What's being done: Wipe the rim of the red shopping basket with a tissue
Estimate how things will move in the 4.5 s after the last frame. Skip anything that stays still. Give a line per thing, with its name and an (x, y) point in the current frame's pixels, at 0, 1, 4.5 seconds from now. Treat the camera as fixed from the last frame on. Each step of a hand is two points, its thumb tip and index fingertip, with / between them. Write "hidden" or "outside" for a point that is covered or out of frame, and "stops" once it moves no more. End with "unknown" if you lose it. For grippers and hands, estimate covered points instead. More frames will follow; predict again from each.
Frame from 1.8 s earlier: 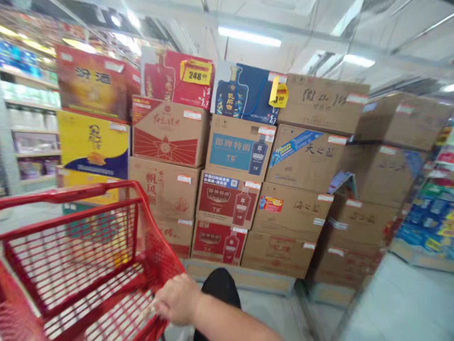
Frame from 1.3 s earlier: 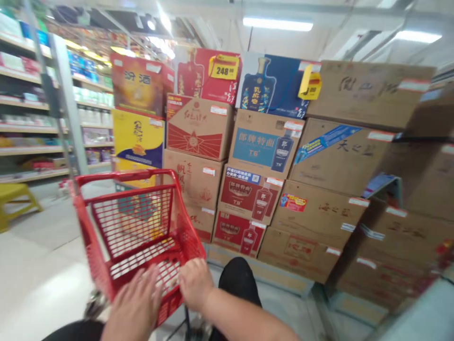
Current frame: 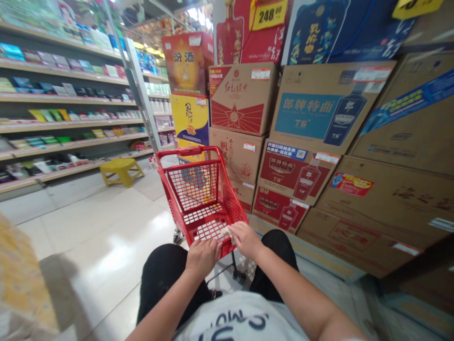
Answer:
small red shopping basket cart: (201, 204) (199, 205) (194, 214)
crumpled white tissue: (225, 232) (228, 235) (204, 250)
left hand: (219, 244)/(214, 249) (219, 245)/(214, 250) (200, 257)/(196, 255)
right hand: (231, 237)/(225, 232) (235, 238)/(228, 234) (203, 256)/(207, 251)

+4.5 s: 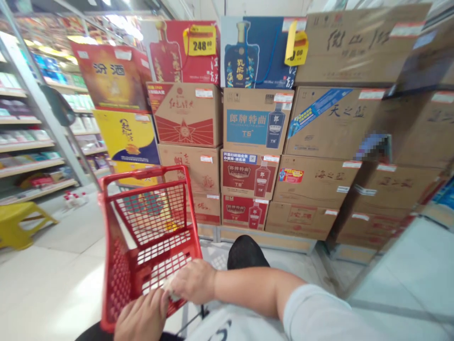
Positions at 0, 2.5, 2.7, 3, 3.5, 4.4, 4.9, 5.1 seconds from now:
crumpled white tissue: (171, 286) (190, 258) (187, 256) (184, 263) (188, 268) (183, 251) (188, 270) (186, 271)
left hand: (166, 296)/(161, 297) (164, 296)/(161, 299) (164, 293)/(162, 298) (159, 301)/(159, 304) (161, 300)/(160, 306) (158, 303)/(158, 308) (157, 305)/(158, 310) (155, 307)/(156, 311)
right hand: (170, 293)/(175, 286) (191, 259)/(188, 260) (186, 254)/(184, 259) (191, 260)/(183, 263) (190, 260)/(188, 266) (191, 247)/(184, 245) (190, 263)/(185, 265) (190, 265)/(184, 266)

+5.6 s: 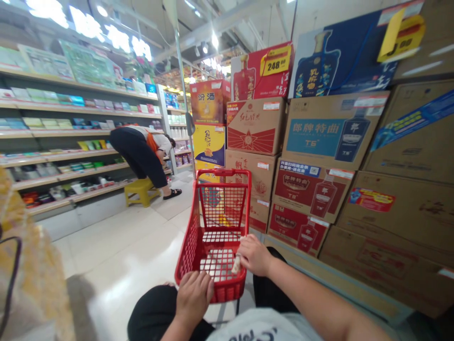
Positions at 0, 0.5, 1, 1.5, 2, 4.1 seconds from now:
crumpled white tissue: (237, 263) (228, 254) (231, 246) (229, 265) (230, 260) (213, 234)
left hand: (211, 277)/(212, 279) (199, 273)/(200, 279) (222, 272)/(222, 278) (221, 272)/(222, 278) (221, 271)/(222, 277) (189, 248)/(192, 244)
right hand: (240, 254)/(239, 255) (232, 250)/(229, 251) (236, 246)/(230, 243) (234, 266)/(227, 263) (235, 256)/(230, 254) (217, 235)/(222, 233)

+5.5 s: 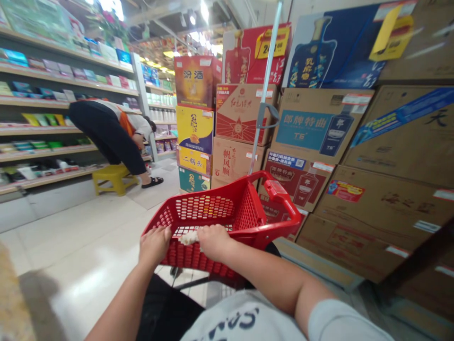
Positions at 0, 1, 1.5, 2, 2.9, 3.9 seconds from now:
small red shopping basket cart: (216, 227) (218, 228) (221, 225) (221, 227) (215, 226) (215, 218)
crumpled white tissue: (189, 238) (202, 236) (211, 237) (200, 232) (236, 225) (243, 217)
right hand: (203, 243)/(203, 237) (208, 242)/(210, 238) (213, 238)/(215, 237) (207, 238)/(207, 233) (249, 211)/(250, 212) (248, 215)/(252, 217)

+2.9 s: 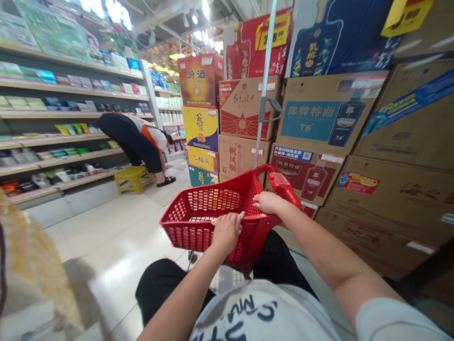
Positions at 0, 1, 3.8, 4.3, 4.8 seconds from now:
small red shopping basket cart: (221, 218) (220, 211) (210, 207) (222, 209) (221, 211)
crumpled white tissue: (240, 217) (248, 209) (200, 210) (203, 213) (201, 214)
left hand: (237, 220)/(238, 217) (242, 211)/(245, 210) (225, 212)/(227, 206) (228, 211)/(227, 213) (225, 212)/(224, 215)

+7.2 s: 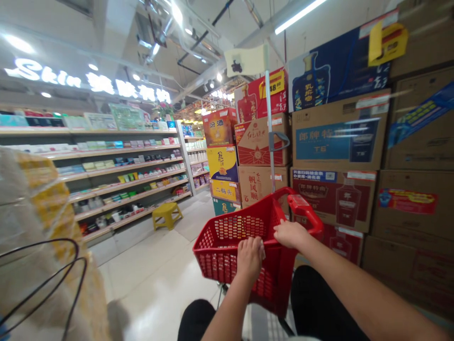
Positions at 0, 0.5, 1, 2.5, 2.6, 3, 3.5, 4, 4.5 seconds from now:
crumpled white tissue: (262, 250) (255, 263) (252, 261) (241, 264) (237, 263) (235, 254) (235, 254) (230, 253) (224, 253)
left hand: (261, 244)/(261, 240) (256, 241)/(258, 247) (250, 241)/(254, 244) (238, 245)/(241, 244) (235, 246)/(236, 243) (232, 248)/(234, 247) (230, 248)/(231, 247) (241, 254)/(241, 247) (247, 255)/(244, 245)

